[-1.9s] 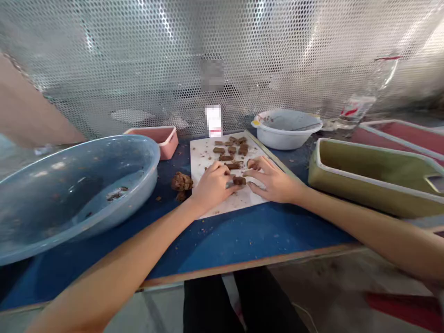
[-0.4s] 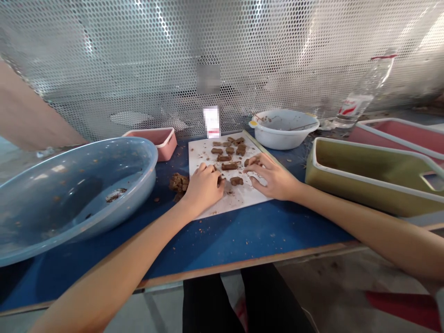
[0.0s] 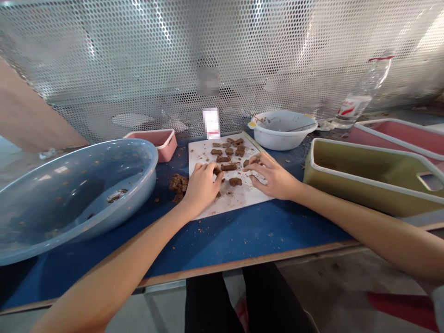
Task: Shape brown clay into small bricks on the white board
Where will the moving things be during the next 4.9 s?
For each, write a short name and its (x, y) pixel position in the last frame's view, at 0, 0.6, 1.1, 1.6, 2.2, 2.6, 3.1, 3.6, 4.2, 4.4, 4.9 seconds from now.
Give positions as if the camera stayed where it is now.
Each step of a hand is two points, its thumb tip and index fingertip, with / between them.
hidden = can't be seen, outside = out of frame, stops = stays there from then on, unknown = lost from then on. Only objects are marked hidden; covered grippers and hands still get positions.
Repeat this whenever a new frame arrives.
left hand: (221, 173)/(220, 173) (217, 182)/(221, 173) (219, 181)/(232, 181) (216, 182)/(230, 178) (219, 184)/(233, 181) (220, 184)/(234, 180) (220, 185)/(234, 181) (220, 184)/(235, 181) (219, 183)/(235, 184) stops
right hand: (251, 177)/(241, 172) (250, 178)/(241, 174) (247, 186)/(239, 178) (247, 167)/(243, 171) (236, 161)/(240, 182) (235, 163)/(241, 183) (234, 164)/(236, 182) stops

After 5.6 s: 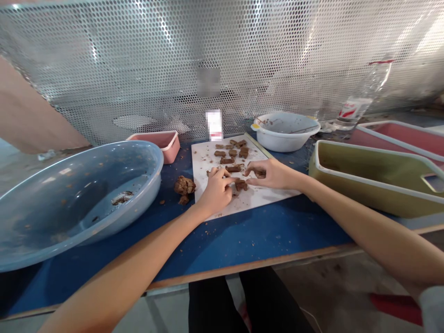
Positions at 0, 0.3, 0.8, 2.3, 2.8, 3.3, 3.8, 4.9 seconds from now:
left hand: (226, 185)/(239, 184) (235, 186)/(240, 181) (233, 187)/(239, 182) (236, 186)/(242, 182) (233, 184)/(243, 179) (234, 186)/(241, 178) (235, 186)/(241, 179) (253, 189)/(243, 181)
right hand: (245, 183)/(246, 177) (246, 194)/(245, 183) (245, 188)/(244, 183) (247, 185)/(246, 181) (247, 184)/(246, 179) (248, 185)/(245, 178) (246, 185)/(245, 179) (331, 156)/(318, 157)

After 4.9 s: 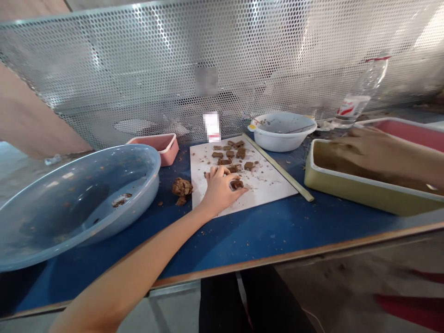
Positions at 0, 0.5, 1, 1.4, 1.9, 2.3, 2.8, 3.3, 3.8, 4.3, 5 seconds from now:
right hand: (326, 155)/(314, 156) (251, 181)/(242, 184) (251, 185)/(241, 185) (251, 185)/(242, 185) (251, 187)/(243, 186) (251, 189)/(240, 186) (250, 189)/(239, 185) (250, 188)/(241, 185) (250, 187)/(241, 185) (253, 180)/(245, 178) (252, 181)/(247, 180)

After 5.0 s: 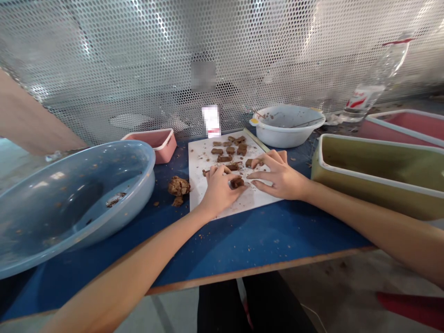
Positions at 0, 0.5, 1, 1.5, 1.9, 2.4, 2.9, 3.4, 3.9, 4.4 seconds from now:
left hand: (249, 185)/(241, 185) (248, 185)/(242, 186) (249, 187)/(243, 184) (247, 185)/(243, 178) (248, 186)/(243, 180) (248, 188)/(242, 185) (225, 178)/(235, 175) (232, 186)/(236, 177) (218, 185)/(230, 180) (221, 186)/(234, 184)
right hand: (254, 181)/(249, 179) (253, 180)/(245, 181) (254, 179)/(247, 179) (253, 181)/(245, 187) (254, 181)/(245, 186) (253, 182)/(246, 183) (250, 187)/(243, 186) (247, 186)/(244, 187) (240, 187)/(238, 183) (241, 186)/(240, 185)

